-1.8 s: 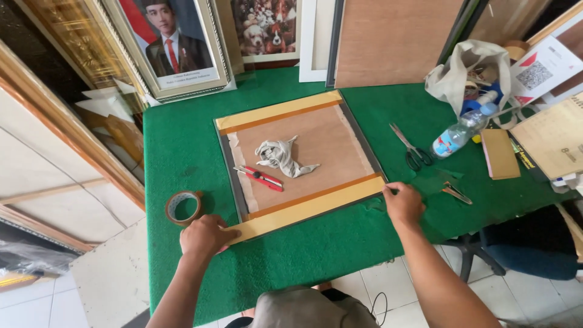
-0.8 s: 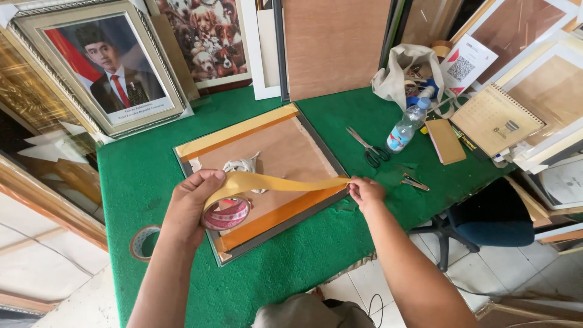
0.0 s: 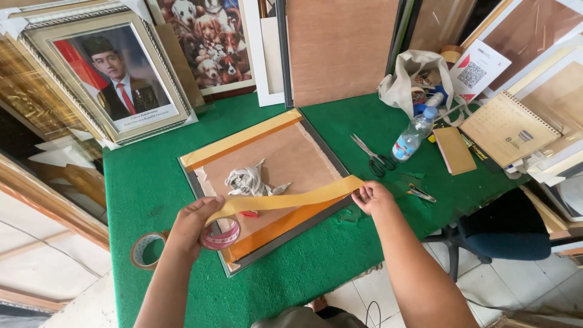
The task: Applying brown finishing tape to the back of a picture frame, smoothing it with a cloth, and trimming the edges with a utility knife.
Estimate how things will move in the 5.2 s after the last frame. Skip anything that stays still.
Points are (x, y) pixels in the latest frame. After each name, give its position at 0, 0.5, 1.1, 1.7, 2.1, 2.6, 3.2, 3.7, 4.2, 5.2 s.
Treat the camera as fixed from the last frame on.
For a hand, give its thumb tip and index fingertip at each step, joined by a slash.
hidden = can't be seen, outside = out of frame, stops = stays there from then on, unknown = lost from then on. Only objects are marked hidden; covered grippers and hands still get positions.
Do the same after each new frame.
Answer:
tan tape roll with pink core: (220, 231) (215, 238) (189, 277) (185, 271) (197, 273) (204, 282) (205, 285) stops
left hand: (231, 200)/(230, 203) (232, 213)/(227, 213) (202, 246)/(201, 251) (197, 240)/(195, 247) (211, 243)/(208, 249) (218, 254)/(215, 265) (216, 257)/(216, 269) (216, 258)/(210, 269) stops
right hand: (365, 183)/(368, 184) (376, 177)/(384, 179) (353, 184)/(356, 183) (354, 191)/(356, 194) (363, 182)/(364, 184) (361, 184)/(363, 187) stops

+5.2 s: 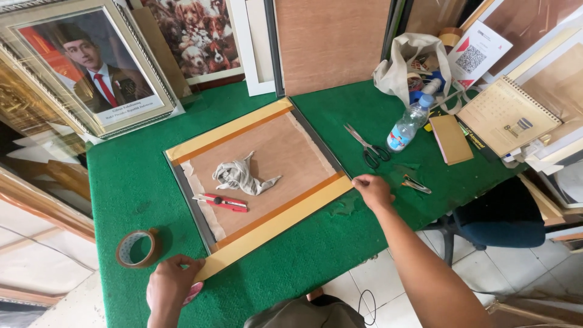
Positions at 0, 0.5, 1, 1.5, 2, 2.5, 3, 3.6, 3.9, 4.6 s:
white cloth: (240, 176) (240, 176) (240, 176) (240, 176) (240, 176) (240, 176) (295, 175) (271, 250) (313, 226) (269, 252)
left hand: (201, 260)/(197, 271) (199, 263)/(196, 265) (197, 262)/(193, 265) (199, 259)/(192, 263) (196, 262)/(193, 264) (191, 262)/(196, 264) (193, 260)/(195, 264) (189, 262)/(192, 267) (187, 263)/(192, 265) (196, 264)/(194, 262)
right hand: (353, 181)/(354, 181) (350, 180)/(356, 183) (350, 179)/(357, 185) (350, 179)/(357, 186) (350, 181)/(358, 179) (237, 179)/(236, 154) (301, 170)/(299, 166) (215, 264)/(217, 260) (304, 204)/(306, 203) (207, 272)/(210, 269)

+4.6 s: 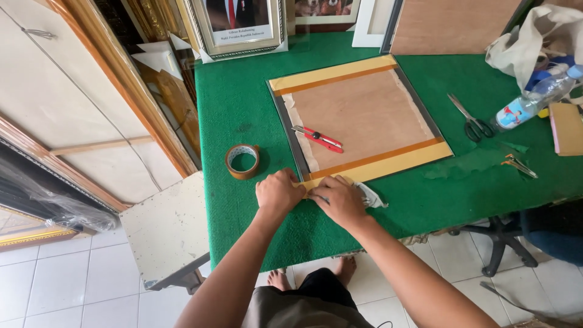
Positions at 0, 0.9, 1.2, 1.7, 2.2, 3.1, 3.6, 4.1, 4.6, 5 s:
white cloth: (367, 195) (359, 203) (368, 205) (373, 192) (398, 192) (442, 151) (468, 171) (471, 163) (485, 166) (475, 149)
left hand: (302, 187)/(296, 187) (294, 186)/(291, 183) (293, 186)/(288, 181) (293, 186)/(285, 177) (358, 206)/(350, 176) (387, 191)/(369, 172) (415, 189)/(417, 159) (419, 187)/(423, 156) stops
right hand: (311, 196)/(313, 195) (304, 181)/(307, 182) (324, 177)/(324, 174) (375, 162)/(377, 159) (395, 160)/(396, 158) (434, 150)/(430, 155) (450, 141)/(448, 144) (455, 140)/(455, 145) (463, 148)/(460, 146) (460, 138)/(471, 125)

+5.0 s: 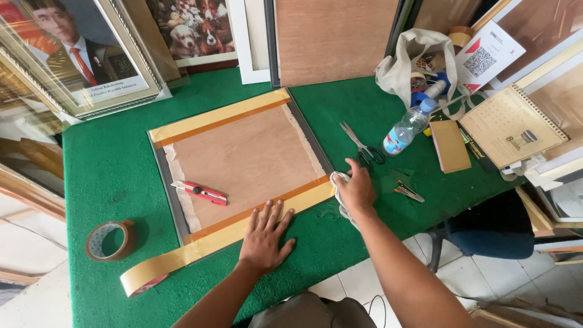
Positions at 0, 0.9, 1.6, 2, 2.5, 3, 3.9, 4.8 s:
white cloth: (341, 194) (241, 272) (126, 301) outside outside outside stops
red utility knife: (201, 192) (201, 192) (201, 192) (201, 192) (201, 192) (197, 192) (197, 255) (193, 257)
left hand: (296, 240)/(292, 209) (245, 273)/(221, 242) (164, 238)/(173, 232) (173, 243)/(176, 237) (168, 241)/(170, 238) (163, 246)/(167, 241) (161, 255)/(164, 245) (161, 257)/(163, 246)
right hand: (336, 176)/(347, 160) (218, 236)/(218, 236) (181, 248)/(186, 245) (162, 268)/(172, 262) (158, 274)/(167, 267) (183, 214)/(190, 201) (169, 283)/(187, 275) (168, 283)/(186, 272)

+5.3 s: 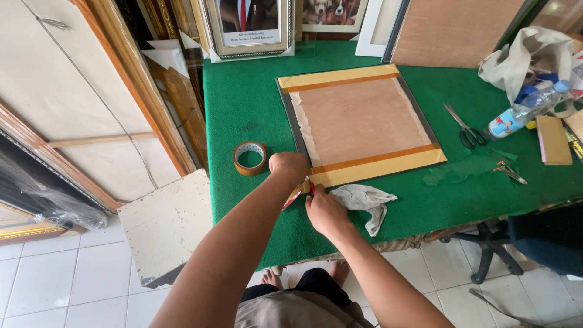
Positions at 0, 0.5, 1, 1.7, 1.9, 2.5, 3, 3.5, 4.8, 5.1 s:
picture frame with plywood back: (356, 123) (356, 123) (356, 123) (356, 123) (356, 123) (356, 123) (362, 123) (352, 123) (333, 116) (332, 107)
tan tape roll with pink core: (291, 199) (291, 199) (280, 207) (344, 166) (388, 160) (479, 162) stops
brown tape roll: (250, 158) (250, 158) (250, 158) (250, 158) (250, 158) (250, 158) (250, 158) (250, 158) (253, 156) (263, 157)
red utility knife: (312, 188) (320, 199) (324, 170) (360, 191) (402, 184) (504, 145) (497, 162) stops
left hand: (298, 177)/(295, 171) (302, 178)/(300, 165) (287, 204)/(282, 183) (349, 183)/(347, 165) (388, 173)/(392, 158) (456, 151)/(451, 147) (391, 158)/(387, 163) (359, 167)/(348, 182) (269, 168)/(252, 154) (270, 174)/(270, 165)
right hand: (307, 197)/(316, 195) (315, 210)/(324, 210) (319, 180)/(329, 178) (354, 160)/(347, 171) (400, 152)/(395, 157) (488, 156)/(507, 147) (420, 109)/(428, 105) (414, 99)/(415, 110) (357, 164)/(357, 169) (339, 164)/(337, 166)

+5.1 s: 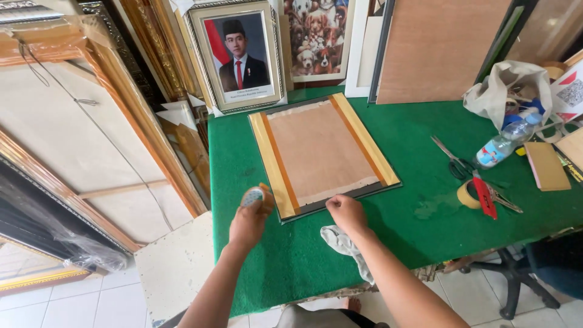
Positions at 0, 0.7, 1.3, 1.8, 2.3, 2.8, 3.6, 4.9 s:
brown tape roll: (257, 200) (322, 190) (280, 196) (291, 192) (293, 192) (293, 191) (292, 195) hidden
white cloth: (345, 246) (345, 246) (345, 246) (345, 246) (345, 246) (345, 246) (345, 246) (387, 208)
left hand: (263, 216)/(263, 208) (329, 207)/(320, 192) (286, 206)/(275, 189) (302, 200)/(294, 183) stops
right hand: (327, 203)/(326, 205) (334, 180)/(334, 181) (375, 167)/(376, 166) (381, 172)/(383, 171) (381, 173)/(383, 172) (381, 175)/(391, 164) (368, 180)/(376, 175) (364, 193)/(356, 180)

